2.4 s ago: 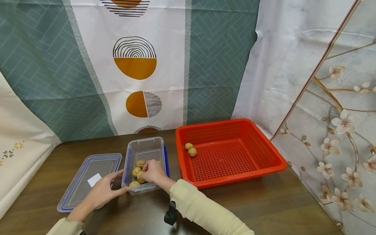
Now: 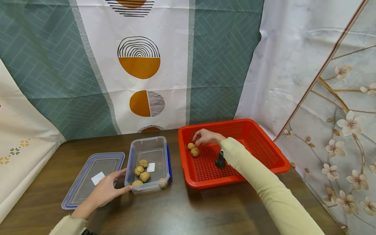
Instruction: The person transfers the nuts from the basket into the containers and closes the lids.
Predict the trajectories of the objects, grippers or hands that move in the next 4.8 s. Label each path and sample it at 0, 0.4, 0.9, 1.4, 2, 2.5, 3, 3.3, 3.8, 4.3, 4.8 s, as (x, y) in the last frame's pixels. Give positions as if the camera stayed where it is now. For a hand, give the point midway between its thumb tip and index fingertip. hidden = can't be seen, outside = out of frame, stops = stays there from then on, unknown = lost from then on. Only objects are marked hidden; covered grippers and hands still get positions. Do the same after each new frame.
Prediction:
walnut: (194, 152) (195, 152) (195, 152) (196, 138) (169, 135) (149, 154) (150, 167) stops
right hand: (193, 144) (195, 150) (195, 150) (197, 137) (169, 133) (148, 153) (149, 165) (150, 167) (147, 155) (175, 137) (191, 144)

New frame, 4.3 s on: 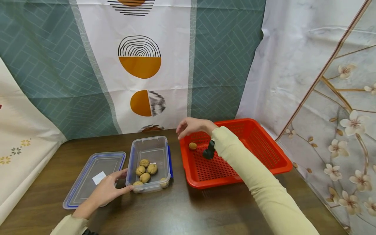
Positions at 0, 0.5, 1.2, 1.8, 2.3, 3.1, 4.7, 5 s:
walnut: (193, 146) (193, 146) (193, 147) (173, 127) (146, 148) (148, 157) (153, 156) (153, 156)
right hand: (176, 137) (192, 143) (193, 146) (173, 127) (146, 148) (148, 156) (150, 154) (153, 154)

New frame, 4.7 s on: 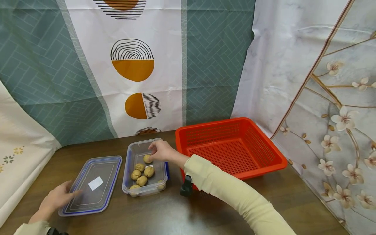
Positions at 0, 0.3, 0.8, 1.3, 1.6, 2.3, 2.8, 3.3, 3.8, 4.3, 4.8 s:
clear lid with blue trim: hidden hidden (92, 186) (85, 167) (105, 160) (130, 158) (135, 155) (133, 154) (132, 151) (129, 146) (122, 145)
right hand: (146, 156) (148, 156) (150, 157) (147, 156) (143, 151) (151, 151) (156, 147) (156, 145) (156, 139) (156, 133) (153, 137)

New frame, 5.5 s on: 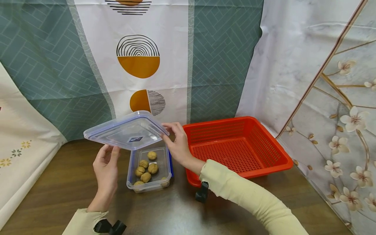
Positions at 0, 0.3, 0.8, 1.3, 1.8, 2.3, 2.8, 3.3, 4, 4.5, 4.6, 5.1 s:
clear lid with blue trim: (128, 132) (126, 132) (135, 126) (138, 140) (138, 156) (143, 158) (147, 160) stops
left hand: (114, 145) (115, 145) (113, 142) (116, 151) (117, 162) (123, 164) (128, 165) stops
right hand: (158, 130) (159, 130) (164, 128) (162, 143) (158, 159) (160, 164) (164, 162) stops

